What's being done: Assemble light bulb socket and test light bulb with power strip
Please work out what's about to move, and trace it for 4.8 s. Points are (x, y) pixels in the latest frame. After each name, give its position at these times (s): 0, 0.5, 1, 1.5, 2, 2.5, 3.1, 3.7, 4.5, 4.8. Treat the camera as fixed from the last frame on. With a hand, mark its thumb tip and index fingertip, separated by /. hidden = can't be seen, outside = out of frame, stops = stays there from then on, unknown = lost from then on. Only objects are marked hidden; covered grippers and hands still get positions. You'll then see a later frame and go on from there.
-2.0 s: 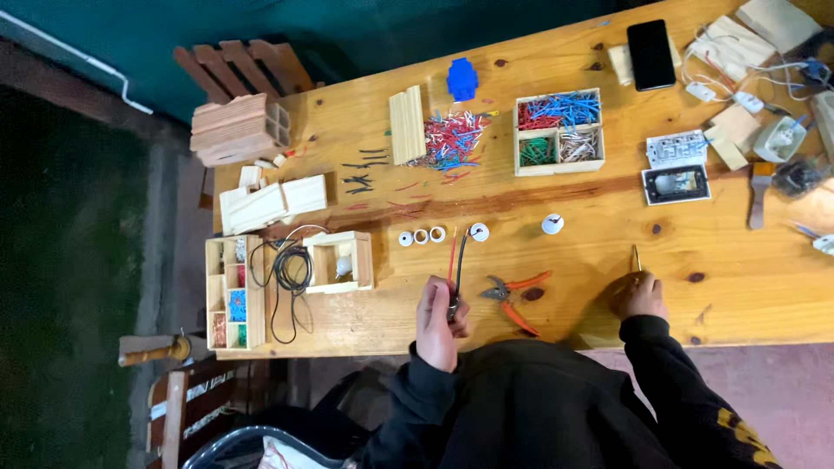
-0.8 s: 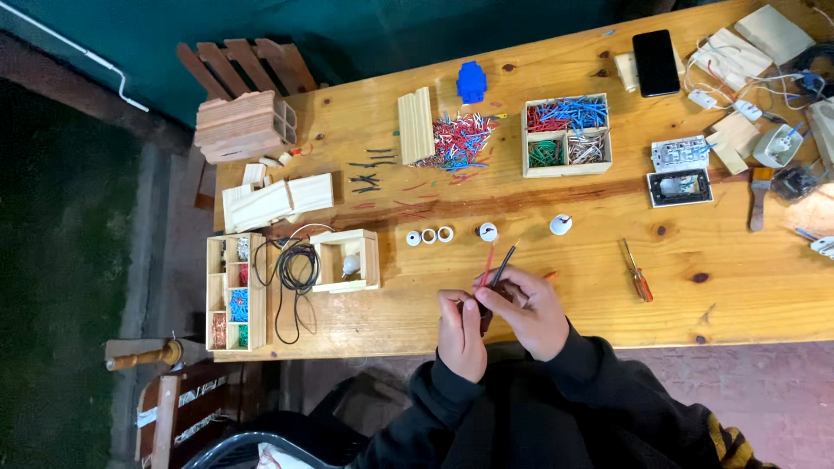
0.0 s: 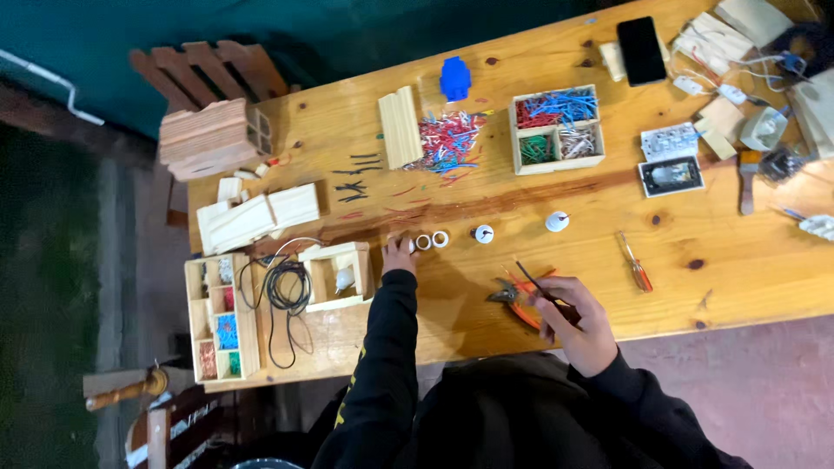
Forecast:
metal socket core with red and black wires: (563, 313) (556, 349) (534, 363) (526, 342) (519, 342) (509, 337) (528, 346) (527, 343) (515, 342) (514, 343)
white plastic socket cap: (408, 245) (447, 316) (456, 331) (478, 322) (481, 327) (485, 332) (499, 343) (499, 336) (493, 343) (494, 343)
left hand: (418, 255)/(408, 236) (452, 327)/(442, 307) (457, 354)/(452, 317) (476, 343)/(474, 307) (480, 351)/(479, 311) (482, 354)/(481, 317) (509, 367)/(498, 328) (511, 357)/(503, 319) stops
right hand: (543, 302)/(540, 287) (526, 347)/(521, 340) (499, 355)/(495, 348) (513, 336)/(510, 334) (510, 333)/(507, 334) (514, 334)/(519, 339) (520, 342)/(514, 343) (523, 364)/(515, 327) stops

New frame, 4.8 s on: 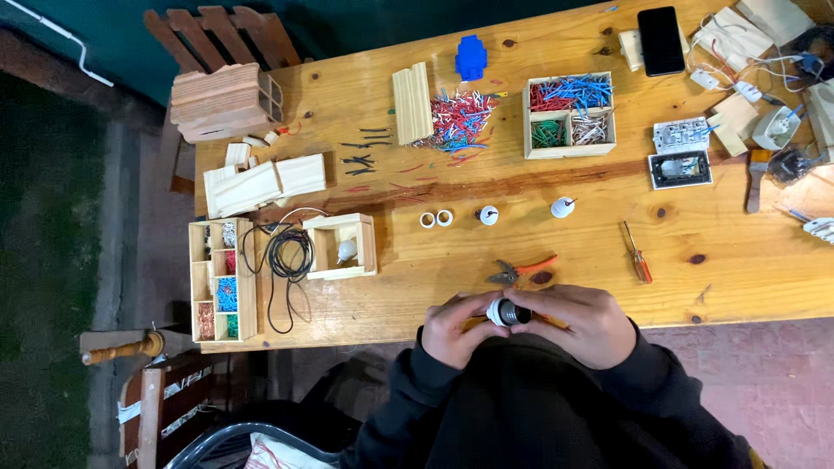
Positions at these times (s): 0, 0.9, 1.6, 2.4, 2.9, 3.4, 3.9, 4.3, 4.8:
metal socket core with red and black wires: (515, 313) (518, 324) (525, 285) (514, 297) (470, 291) (389, 295) (383, 299) (420, 289) (465, 282)
white plastic socket cap: (495, 311) (498, 317) (505, 281) (492, 294) (451, 291) (370, 299) (366, 305) (405, 291) (440, 287)
white plastic socket ring: (444, 218) (444, 218) (444, 218) (444, 218) (444, 218) (442, 218) (390, 261) (405, 292) (448, 288)
left hand: (512, 331)/(501, 294) (507, 332)/(503, 295) (495, 326)/(429, 282) (492, 307)/(491, 276) (456, 304)/(442, 288) (368, 307)/(368, 285) (365, 313)/(361, 291) (407, 301)/(401, 276) (446, 297)/(441, 271)
right hand: (520, 328)/(511, 299) (521, 337)/(518, 305) (517, 303)/(522, 272) (511, 313)/(517, 281) (485, 318)/(493, 274) (433, 241)/(436, 206) (398, 278)/(393, 250) (416, 305)/(404, 278) (450, 294)/(452, 279)

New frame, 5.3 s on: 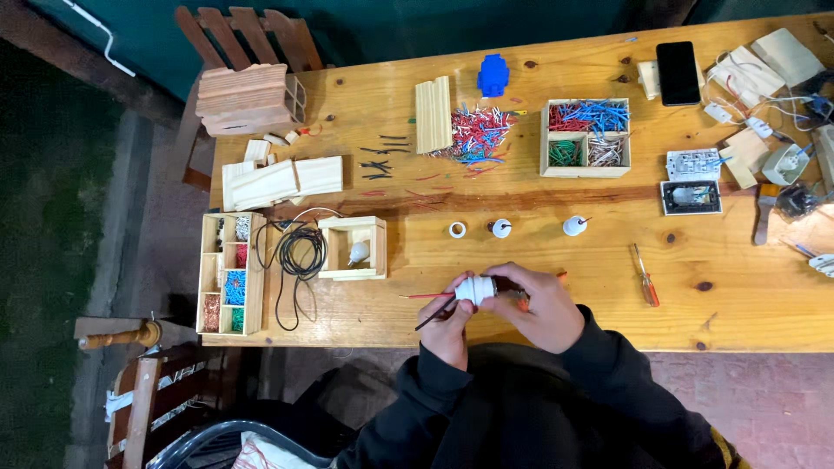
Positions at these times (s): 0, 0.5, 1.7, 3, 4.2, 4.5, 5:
metal socket core with red and black wires: (493, 287) (506, 295) (515, 287) (499, 294) (493, 280) (487, 283) (481, 284)
white plastic socket cap: (465, 290) (488, 294) (488, 288) (476, 294) (465, 281) (460, 282) (453, 286)
white plastic socket ring: (483, 288) (502, 294) (506, 287) (495, 294) (483, 278) (477, 281) (470, 281)
left hand: (469, 299)/(467, 281) (491, 299)/(487, 287) (490, 290)/(490, 280) (485, 304)/(476, 282) (476, 289)/(466, 266) (468, 293)/(460, 270) (460, 295)/(453, 272)
right hand: (481, 297)/(482, 281) (511, 303)/(503, 291) (504, 295)/(505, 272) (509, 280)/(498, 307) (479, 287)/(476, 260) (469, 296)/(470, 262) (471, 300)/(464, 264)

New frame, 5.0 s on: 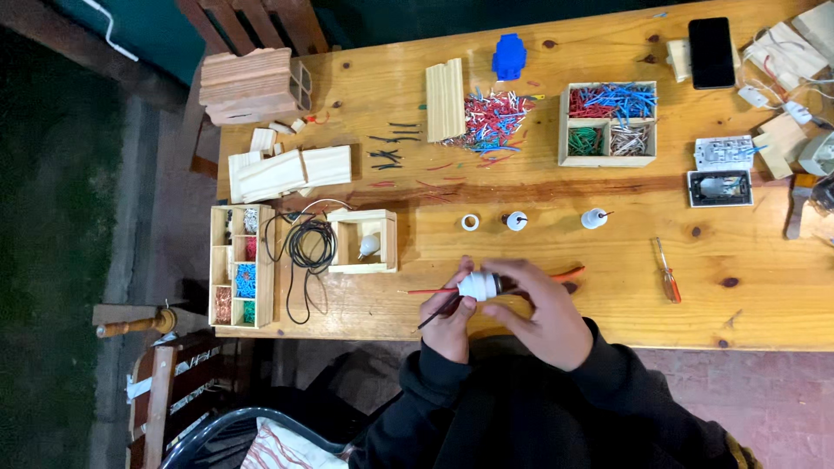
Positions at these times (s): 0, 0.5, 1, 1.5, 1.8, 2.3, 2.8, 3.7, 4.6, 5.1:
metal socket core with red and black wires: (498, 284) (492, 285) (472, 290) (425, 283) (419, 290) (424, 286) (458, 282) (490, 284) stops
white plastic socket cap: (468, 287) (462, 289) (445, 293) (399, 289) (395, 294) (403, 287) (433, 279) (466, 282) stops
white plastic socket ring: (487, 284) (480, 286) (462, 291) (416, 285) (411, 292) (416, 286) (448, 281) (482, 284) stops
white plastic socket ring: (470, 221) (470, 221) (470, 221) (470, 221) (473, 223) (441, 266) (472, 283) (500, 284) (507, 281) (501, 285)
left hand: (475, 296)/(468, 271) (467, 298)/(464, 273) (448, 303)/(443, 276) (404, 297)/(395, 275) (399, 301)/(391, 283) (401, 289)/(408, 281) (434, 285)/(434, 266) (471, 285)/(469, 277) (477, 284)/(473, 266) (468, 285)/(465, 265)
right hand: (489, 305)/(481, 268) (480, 290)/(482, 272) (466, 301)/(472, 297) (458, 290)/(467, 265) (474, 242)/(482, 220) (443, 283)/(437, 257) (465, 296)/(470, 273) (499, 288)/(498, 269) (502, 288)/(501, 255) (496, 293)/(492, 269)

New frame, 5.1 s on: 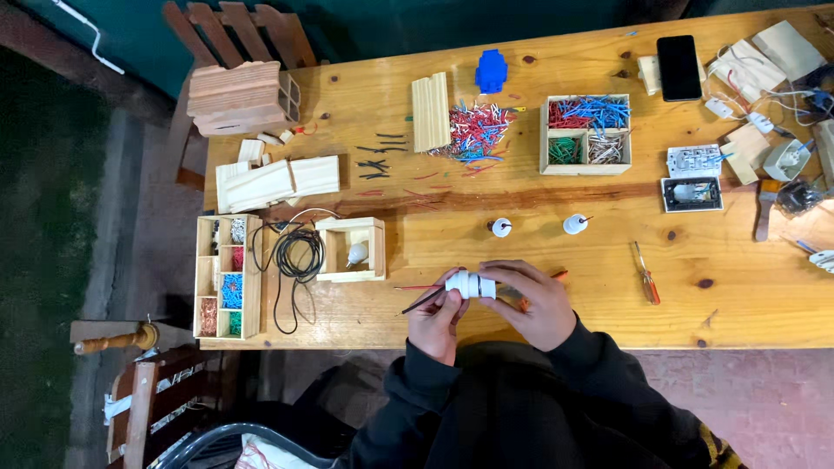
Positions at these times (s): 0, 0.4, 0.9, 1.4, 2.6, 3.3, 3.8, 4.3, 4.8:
metal socket core with red and black wires: (478, 287) (482, 287) (481, 290) (482, 288) (492, 290) (499, 296) (493, 307) (332, 309) (297, 301)
white plastic socket cap: (453, 284) (457, 286) (458, 288) (458, 288) (469, 291) (473, 296) (484, 308) (446, 299) (407, 290)
white plastic socket ring: (470, 285) (474, 287) (475, 290) (475, 288) (487, 291) (489, 295) hidden hidden hidden
white plastic socket ring: (487, 288) (490, 287) (491, 290) (491, 288) (506, 290) (513, 298) (493, 306) (332, 309) (298, 301)
left hand: (456, 290)/(453, 271) (462, 294)/(457, 274) (463, 296)/(460, 281) (464, 297)/(461, 283) (474, 299)/(467, 274) (476, 301)/(472, 278) (487, 320)/(481, 286) (349, 311)/(326, 304) (307, 308)/(290, 292)
right hand: (483, 295)/(479, 272) (496, 288)/(495, 300) (492, 285)/(514, 303) (484, 311)/(495, 253) (508, 304)/(508, 273) (509, 307)/(505, 281) (487, 318)/(482, 295) (360, 261)/(351, 250) (346, 258)/(342, 235)

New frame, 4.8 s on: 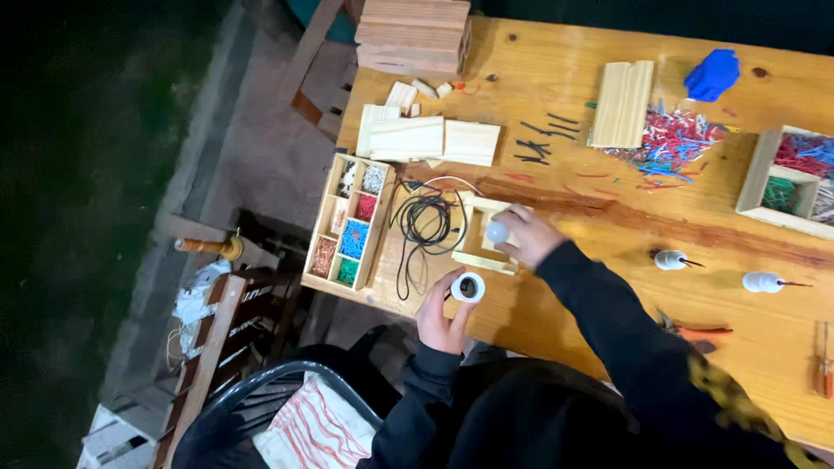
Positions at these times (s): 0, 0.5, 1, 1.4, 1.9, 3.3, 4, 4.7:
metal socket core with red and black wires: (468, 287) (572, 290) (669, 317) (695, 331) (717, 345) (722, 336) (728, 339) (729, 346)
white plastic socket cap: (601, 315) (561, 292) (655, 318) (682, 333) (702, 343) (707, 337) (713, 340) (715, 346)
white plastic socket ring: hidden (567, 290) (661, 317) (688, 332) (707, 343) (713, 336) (720, 339) (721, 346)
white plastic socket ring: (469, 287) (572, 290) (667, 317) (694, 330) (713, 344) (720, 336) (726, 338) (727, 346)
small white light bulb: (496, 232) (612, 301) (723, 331) (741, 336) (742, 357) (780, 348) (795, 357) (777, 357)
left hand: (478, 298)/(462, 274) (580, 304)/(571, 279) (678, 334)/(672, 301) (706, 348)/(698, 314) (717, 355)/(723, 322) (722, 352)/(722, 316) (730, 353)/(728, 321) (723, 358)/(727, 325)
right hand: (495, 245)/(497, 219) (607, 318)/(606, 283) (716, 347)/(719, 308) (730, 348)/(752, 317) (748, 342)/(757, 342) (758, 366)/(784, 317) (780, 376)/(790, 329) (765, 373)/(781, 333)

